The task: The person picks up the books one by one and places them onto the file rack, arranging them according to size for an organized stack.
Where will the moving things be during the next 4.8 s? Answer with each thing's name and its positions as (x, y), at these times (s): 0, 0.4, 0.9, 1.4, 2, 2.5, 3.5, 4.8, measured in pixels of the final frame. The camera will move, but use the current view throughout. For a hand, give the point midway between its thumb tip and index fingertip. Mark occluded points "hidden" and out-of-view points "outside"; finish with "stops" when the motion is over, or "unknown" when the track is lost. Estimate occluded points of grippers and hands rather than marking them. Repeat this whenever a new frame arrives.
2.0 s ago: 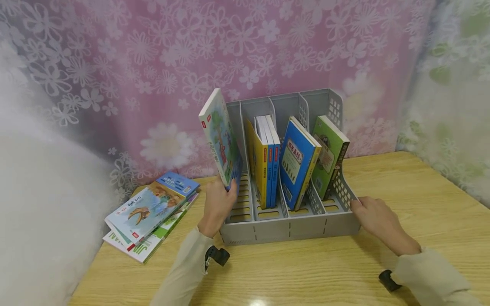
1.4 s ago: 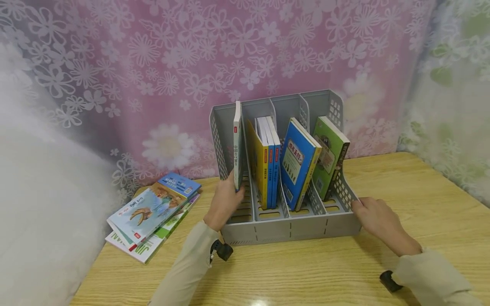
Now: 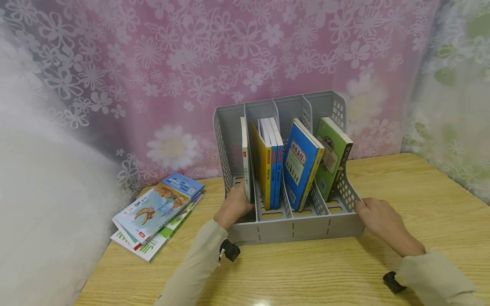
light blue picture book: (158, 206) (158, 206) (158, 206) (158, 206) (158, 206) (158, 205) (151, 210) (125, 196)
left hand: (258, 192) (258, 193) (254, 193) (216, 178) (151, 226) (154, 235) (141, 240) (128, 210)

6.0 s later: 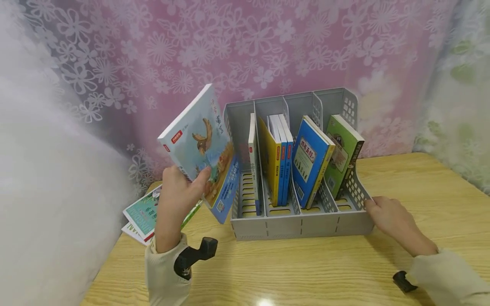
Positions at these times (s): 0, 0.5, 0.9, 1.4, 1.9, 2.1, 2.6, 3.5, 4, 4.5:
light blue picture book: (205, 153) (226, 153) (233, 157) (239, 156) (246, 158) (248, 159) (251, 161) (253, 158) (250, 159) (250, 162)
left hand: (213, 162) (232, 159) (237, 161) (246, 161) (255, 158) (256, 155) (263, 163) (261, 164) (261, 164) (253, 160)

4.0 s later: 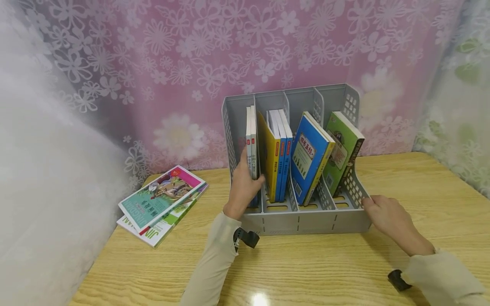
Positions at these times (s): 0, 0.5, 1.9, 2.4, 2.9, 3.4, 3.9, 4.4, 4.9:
teal and pink storybook: (162, 198) (162, 198) (162, 198) (162, 199) (162, 196) (161, 197) (157, 185) (155, 199) (151, 188)
left hand: (259, 160) (252, 156) (144, 211) (146, 231) unknown

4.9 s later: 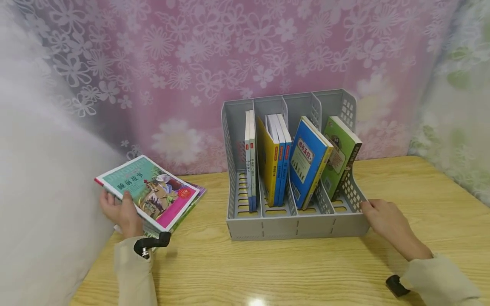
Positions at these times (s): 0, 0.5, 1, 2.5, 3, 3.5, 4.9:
teal and pink storybook: (149, 192) (166, 178) (158, 182) (199, 162) (219, 161) (228, 156) (241, 157)
left hand: (124, 189) (150, 165) (161, 184) (205, 159) (223, 157) (232, 151) (247, 155)

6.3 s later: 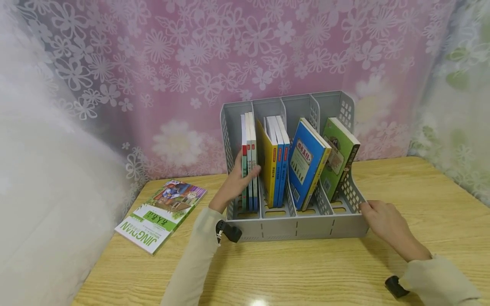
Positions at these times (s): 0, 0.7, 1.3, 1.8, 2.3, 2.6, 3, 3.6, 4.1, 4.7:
green and white JINGDIAN book: (162, 214) (162, 214) (162, 214) (162, 214) (162, 214) (162, 214) (162, 214) (165, 211) (163, 205) (152, 185)
left hand: (258, 157) (255, 175) (255, 178) (254, 180) (254, 182) (230, 178) (177, 212) (139, 224) (144, 210) (130, 168)

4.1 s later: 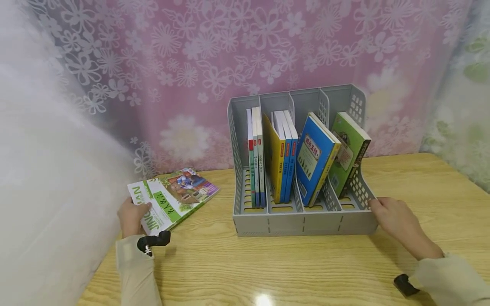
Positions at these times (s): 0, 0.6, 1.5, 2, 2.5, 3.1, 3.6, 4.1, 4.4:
green and white JINGDIAN book: (171, 200) (159, 181) (181, 179) (184, 177) (195, 168) (201, 163) (202, 167) (202, 163) (214, 161)
left hand: (152, 204) (139, 163) (168, 166) (182, 173) (196, 162) (202, 158) (203, 162) (203, 161) (215, 159)

